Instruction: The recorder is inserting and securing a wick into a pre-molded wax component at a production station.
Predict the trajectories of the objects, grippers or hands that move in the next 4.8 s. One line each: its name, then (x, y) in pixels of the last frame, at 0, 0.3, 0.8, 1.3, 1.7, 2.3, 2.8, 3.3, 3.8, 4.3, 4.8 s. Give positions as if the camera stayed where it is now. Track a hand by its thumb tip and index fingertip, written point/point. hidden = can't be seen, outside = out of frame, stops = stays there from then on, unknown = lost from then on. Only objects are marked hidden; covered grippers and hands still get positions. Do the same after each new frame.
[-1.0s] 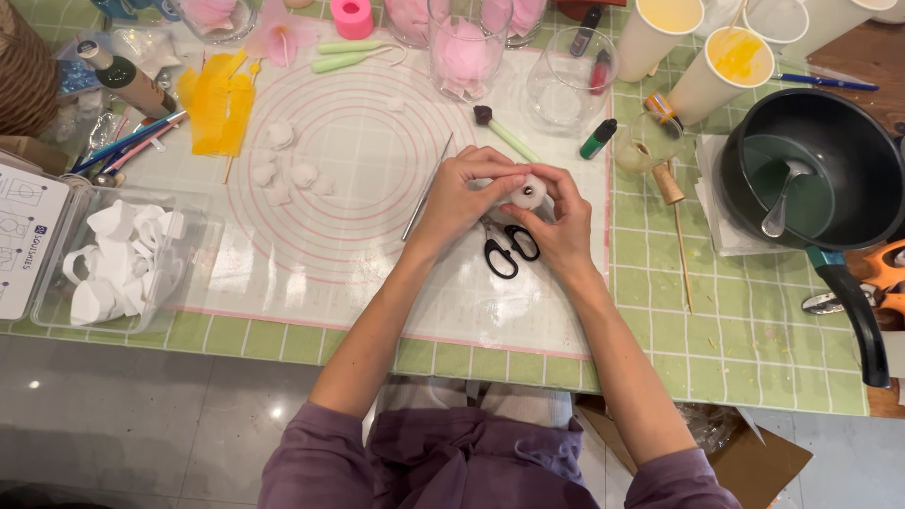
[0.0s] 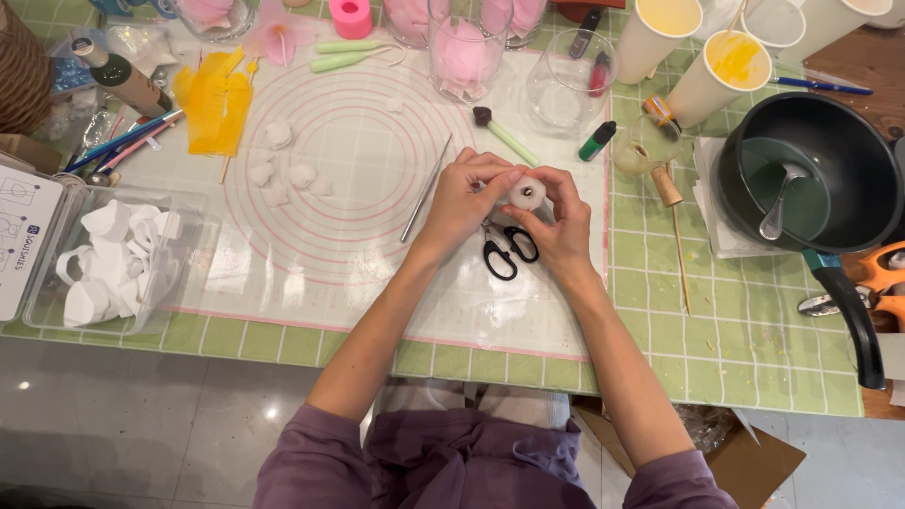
white wax flower bud with green stem: (527, 194) (532, 189) (535, 188) (535, 184) (536, 184) (536, 177) (533, 184) (537, 185) (571, 167) (599, 198) (705, 243)
left hand: (516, 177)/(524, 174) (517, 176)/(527, 169) (526, 184)/(527, 169) (511, 192)/(540, 181) (511, 187)/(539, 166) (537, 207)/(534, 158) (538, 215)/(542, 166) (540, 219)/(545, 155) (545, 207)/(535, 126) (557, 187)/(564, 160) (652, 231)/(675, 200)
right hand: (506, 208)/(530, 174) (508, 205)/(540, 154) (508, 204)/(530, 166) (518, 205)/(539, 163) (519, 206)/(541, 160) (523, 200)/(542, 156) (525, 200)/(542, 164) (524, 201)/(551, 154) (551, 185)/(575, 143) (579, 223)/(586, 178) (714, 277)/(674, 213)

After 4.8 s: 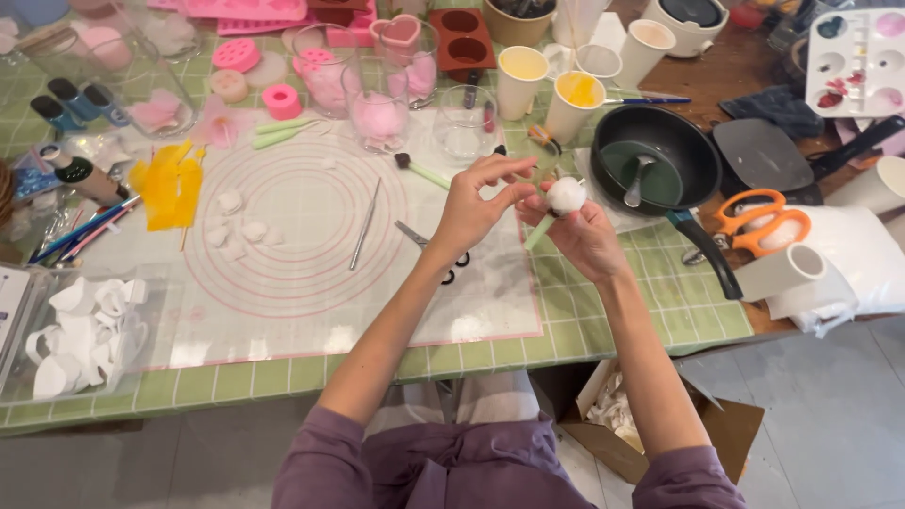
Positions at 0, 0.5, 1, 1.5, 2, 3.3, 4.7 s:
white wax flower bud with green stem: (566, 197) (577, 176) (587, 168) (633, 185) (607, 188) (548, 115) (636, 33)
black saucepan with metal spoon: (656, 160) (656, 160) (656, 160) (656, 160) (656, 160) (673, 167) (696, 16)
left hand: (529, 194)/(537, 170) (579, 206)/(580, 153) (586, 197)/(587, 145) (628, 220)/(625, 167) (608, 216)/(615, 160) (578, 138)/(535, 103) (641, 48)/(638, 17)
right hand: (575, 215)/(544, 184) (568, 193)/(586, 152) (645, 201)/(654, 164) (605, 209)/(622, 156) (595, 207)/(598, 157) (716, 243)/(686, 262) (678, 103)/(671, 110)

